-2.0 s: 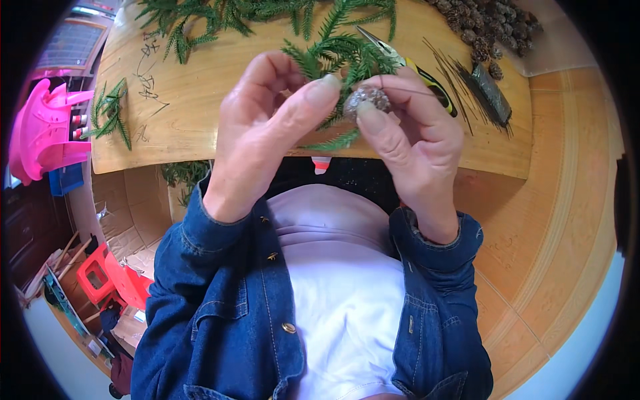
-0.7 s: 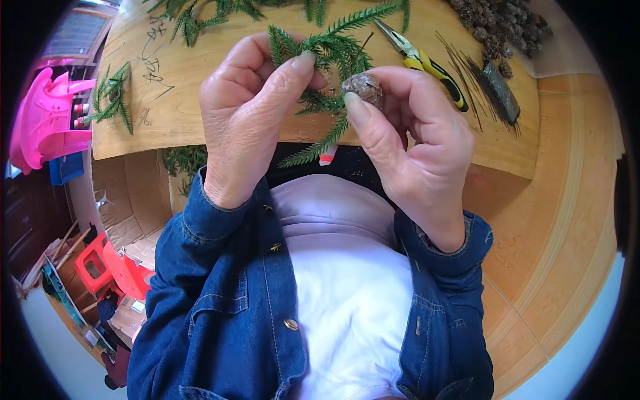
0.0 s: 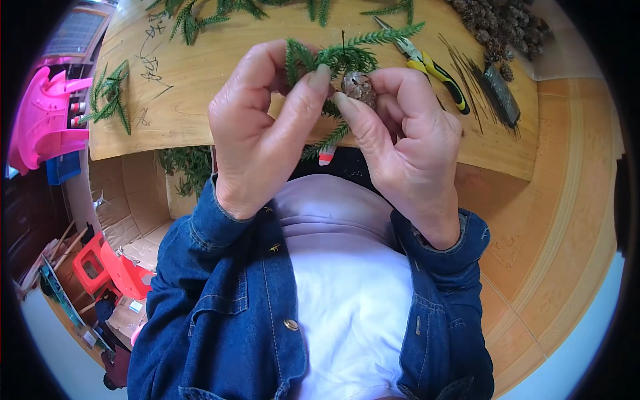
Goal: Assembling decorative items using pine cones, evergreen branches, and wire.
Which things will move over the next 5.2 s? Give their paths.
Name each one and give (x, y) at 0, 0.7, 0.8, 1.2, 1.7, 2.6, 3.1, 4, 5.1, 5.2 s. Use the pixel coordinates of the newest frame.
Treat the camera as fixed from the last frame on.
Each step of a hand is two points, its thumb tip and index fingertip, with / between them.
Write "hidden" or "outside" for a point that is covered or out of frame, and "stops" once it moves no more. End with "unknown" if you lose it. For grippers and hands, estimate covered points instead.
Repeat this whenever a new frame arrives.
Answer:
green evergreen sprig: (330, 62) (338, 80) (338, 79) (349, 82) (352, 90) (360, 109) (355, 125) (341, 131) (334, 75) (340, 81)
frosted pine cone with wire stem: (358, 89) (360, 99) (361, 100) (366, 106) (366, 113) (354, 141) (342, 155) (326, 167) (318, 112) (321, 118)
left hand: (317, 74)/(315, 56) (318, 91)/(326, 67) (322, 94)/(328, 67) (346, 97)/(339, 68) (346, 104)/(343, 73) (346, 114)/(355, 97) (352, 110)/(364, 112) (333, 129)/(342, 124) (320, 74)/(330, 69) (325, 78)/(339, 72)
right hand: (348, 101)/(366, 88) (348, 127)/(357, 72) (349, 125)/(359, 68) (351, 122)/(371, 81) (353, 127)/(366, 91) (383, 95)/(371, 82) (370, 114)/(386, 100) (361, 138)/(374, 116) (408, 88)/(386, 47) (398, 95)/(373, 59)

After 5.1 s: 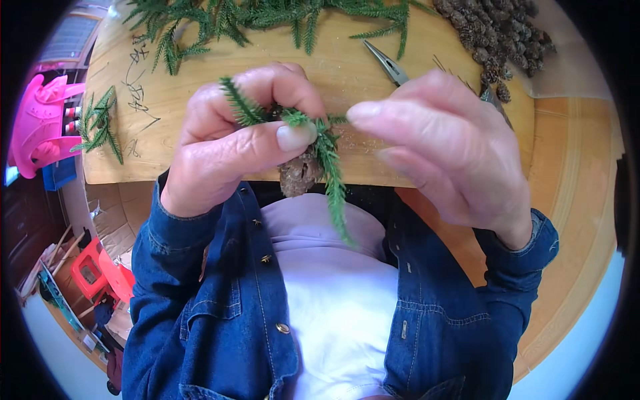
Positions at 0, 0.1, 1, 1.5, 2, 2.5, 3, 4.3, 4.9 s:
green evergreen sprig: (315, 132) (321, 139) (324, 157) (329, 141) (319, 158) (325, 123) (325, 111) (310, 126) (312, 124)
frosted pine cone with wire stem: (299, 174) (302, 181) (308, 181) (311, 182) (324, 187) (328, 156) (322, 142) (303, 161) (306, 158)
yellow and black needle-nose pliers: (395, 72) (395, 72) (395, 72) (395, 72) (395, 72) (395, 72) (395, 72) (395, 165) (385, 156)
left hand: (301, 135)/(313, 123) (306, 138)/(321, 127) (316, 160)/(316, 131) (313, 148)/(319, 139) (316, 168)/(330, 147) (325, 140)/(337, 116) (301, 99)/(315, 82) (278, 117)/(300, 97) (283, 117)/(304, 98)
right hand: (393, 141)/(371, 106) (383, 146)/(356, 121) (357, 167)/(371, 159) (370, 147)/(366, 121) (375, 160)/(381, 157) (420, 142)/(431, 143) (420, 140)/(441, 110) (416, 230)/(409, 196) (409, 221)/(400, 191)

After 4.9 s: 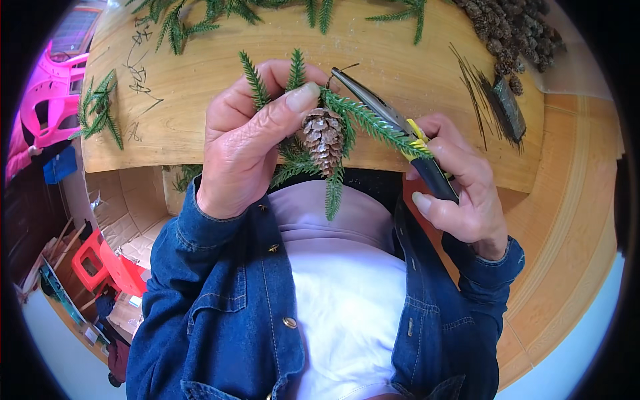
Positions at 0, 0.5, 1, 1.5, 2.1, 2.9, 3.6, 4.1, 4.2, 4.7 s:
green evergreen sprig: (330, 102) (337, 100) (345, 100) (341, 108) (339, 112) (340, 134) (336, 127) (330, 108) (334, 113) (337, 122)
frosted pine cone with wire stem: (323, 138) (332, 134) (340, 126) (321, 139) (325, 144) (316, 168) (320, 169) (342, 137) (344, 138) (348, 138)
yellow and black needle-nose pliers: (410, 138) (413, 137) (412, 139) (428, 128) (406, 138) (422, 159) (418, 156) (446, 160) (434, 166) (420, 166)
left hand: (300, 93)/(322, 75) (311, 88)/(334, 76) (309, 92)/(327, 80) (301, 86)/(335, 73) (311, 97)/(327, 78) (314, 116)/(340, 104) (313, 127)/(321, 110) (314, 117)/(318, 85) (320, 120)/(328, 90) (326, 128)/(326, 95)
right hand: (426, 209)/(417, 178) (431, 192)/(418, 167) (433, 178)/(432, 159) (436, 175)/(430, 153) (422, 181)/(416, 161) (442, 222)/(422, 187) (433, 206)/(419, 179) (454, 240)/(436, 188) (444, 244)/(427, 193) (433, 236)/(420, 195)

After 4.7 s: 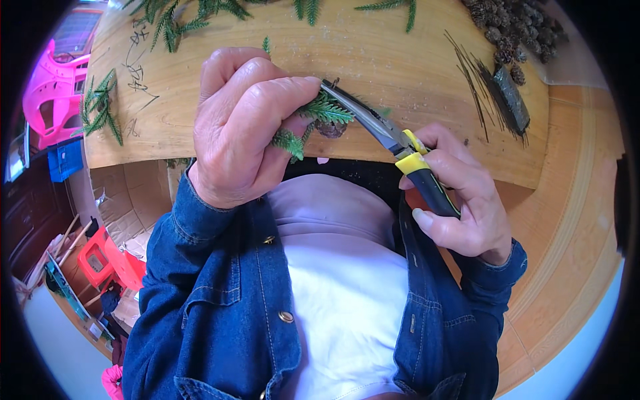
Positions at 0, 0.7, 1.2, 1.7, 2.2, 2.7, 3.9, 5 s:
green evergreen sprig: (320, 110) (323, 101) (325, 105) (314, 93) (292, 105) (291, 110) (289, 104) (111, 91)
frosted pine cone with wire stem: (332, 126) (328, 124) (336, 128) (313, 130) (269, 146) (270, 147) (282, 143) (113, 87)
yellow and black needle-nose pliers: (407, 152) (423, 149) (410, 147) (418, 140) (396, 146) (386, 146) (387, 145) (426, 76)
left hand: (310, 117)/(306, 83) (300, 111)/(315, 78) (305, 116)/(317, 82) (296, 100)/(290, 71) (252, 93)/(274, 73) (250, 104)/(270, 82) (259, 102)/(274, 75) (92, 90)/(85, 82)
right hand: (428, 229)/(414, 186) (441, 237)/(422, 185) (426, 210)/(416, 183) (430, 217)/(418, 172) (425, 229)/(396, 179) (411, 216)/(393, 184) (405, 210)/(396, 178) (432, 114)/(446, 103)

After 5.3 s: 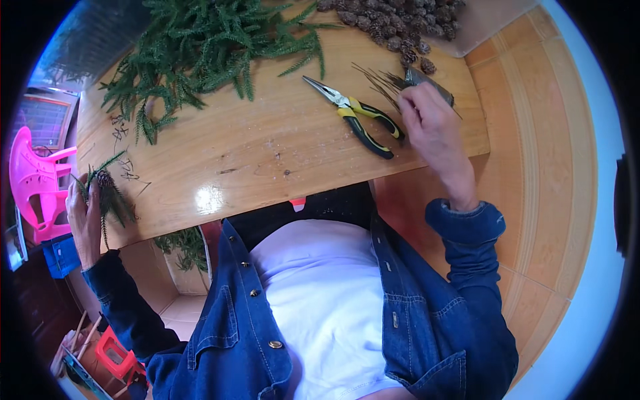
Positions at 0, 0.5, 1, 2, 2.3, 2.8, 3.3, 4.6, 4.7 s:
green evergreen sprig: (106, 186) (100, 227) hidden hidden hidden hidden hidden hidden hidden
frosted pine cone with wire stem: (104, 181) (97, 228) hidden hidden hidden hidden hidden hidden hidden
small evergreen sprig: (113, 203) (109, 238) hidden hidden hidden hidden hidden hidden hidden
thin brown wire: hidden hidden hidden (385, 70) (387, 60) (426, 90) (441, 94) (304, 127) (305, 126)
left hand: (90, 182)/(86, 176) (97, 232)/(97, 226) (84, 262)/(76, 254) (374, 57)/(359, 68) (369, 43)/(358, 52) (383, 27)/(372, 32) (370, 36)/(355, 31) (311, 160)/(301, 123) (310, 159)/(300, 125)
right hand: (399, 107)/(406, 100) (413, 93)/(415, 90) (410, 91)/(413, 90) (412, 98)/(418, 93) (412, 76)/(419, 70) (429, 95)/(431, 93) (445, 99)/(444, 100) (346, 156)/(343, 151) (346, 155)/(345, 150)

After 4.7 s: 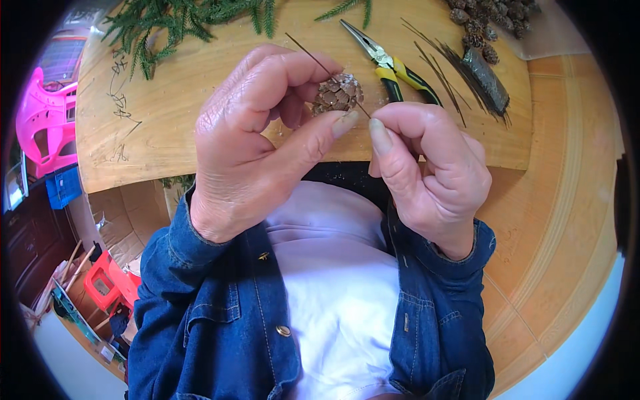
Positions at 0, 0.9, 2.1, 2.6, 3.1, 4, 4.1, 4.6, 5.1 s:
thin brown wire: (331, 77) (331, 80) hidden (301, 88) (329, 121) (373, 135) (376, 133) (374, 124) (372, 124)
frosted brown pine cone: (339, 94) (336, 100) hidden (321, 111) (332, 139) (378, 154) (384, 150) (376, 138) (373, 141)
left hand: (329, 120)/(325, 74) (325, 117)/(324, 84) (352, 94)/(368, 86) (295, 90)/(329, 91) (309, 105)/(340, 125) (371, 143)/(377, 130) (376, 151)/(383, 135) (361, 137)/(370, 109) (355, 144)/(372, 108)
right hand: (378, 128)/(378, 121) (371, 128)/(369, 108) (390, 126)/(392, 86) (354, 135)/(348, 125) (377, 167)/(372, 152) (413, 179)/(406, 169) (413, 177)/(406, 168) (407, 163)/(405, 157) (406, 163)/(400, 156)

